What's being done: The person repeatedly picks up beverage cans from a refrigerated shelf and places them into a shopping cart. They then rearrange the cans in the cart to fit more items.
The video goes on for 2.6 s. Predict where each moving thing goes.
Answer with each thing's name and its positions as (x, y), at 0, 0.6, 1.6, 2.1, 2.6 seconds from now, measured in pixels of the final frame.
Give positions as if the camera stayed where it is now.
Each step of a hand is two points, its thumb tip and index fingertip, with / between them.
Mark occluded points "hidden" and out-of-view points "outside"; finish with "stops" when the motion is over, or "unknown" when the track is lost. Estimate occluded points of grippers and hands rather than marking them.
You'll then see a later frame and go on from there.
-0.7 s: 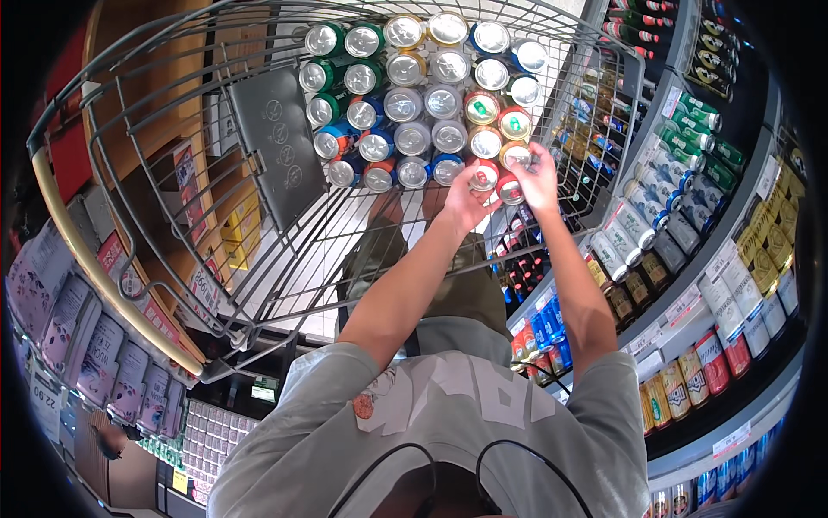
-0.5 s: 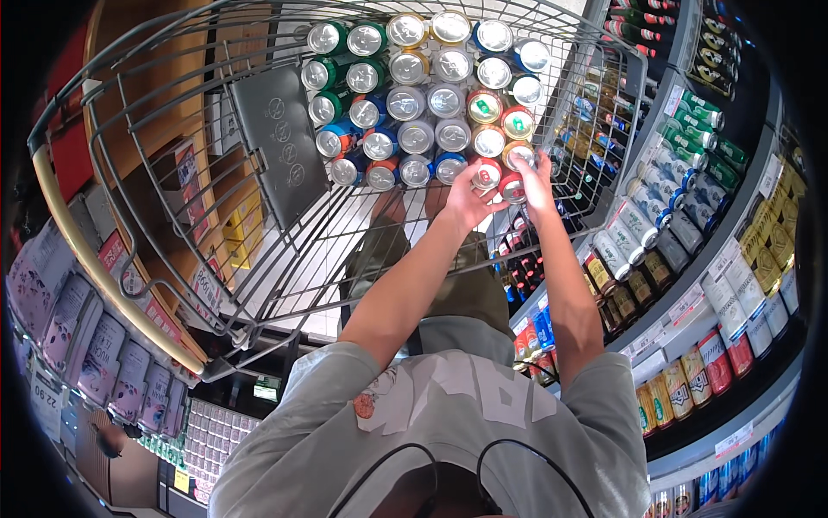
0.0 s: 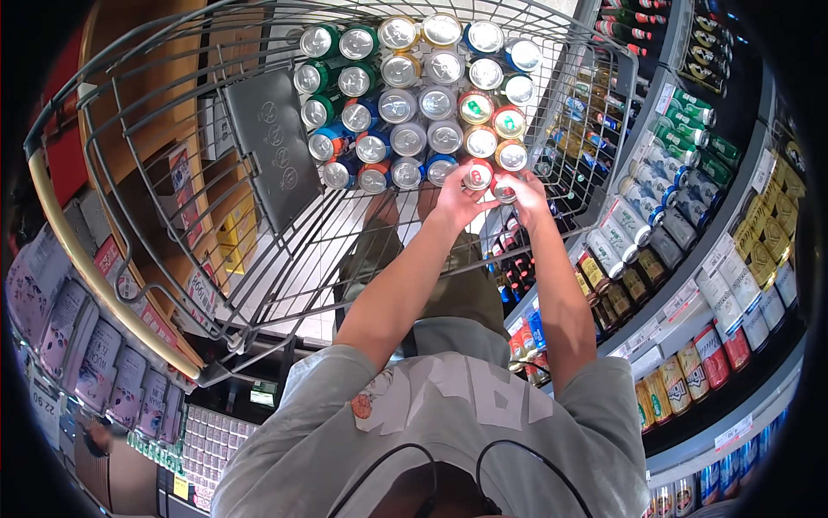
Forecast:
red beverage can: (505, 189) (512, 174) (500, 183) stops
wire shopping cart: (344, 170) (344, 170) (344, 170) (350, 157) (348, 153)
left hand: (469, 163)/(472, 163) (470, 161)/(471, 161) (467, 190)/(467, 190) (204, 290)/(177, 286) (203, 242)/(198, 243)
right hand: (499, 173)/(508, 167) (504, 164)/(516, 157) (530, 173)/(557, 156) (568, 183)/(582, 178) (553, 208)/(566, 204)

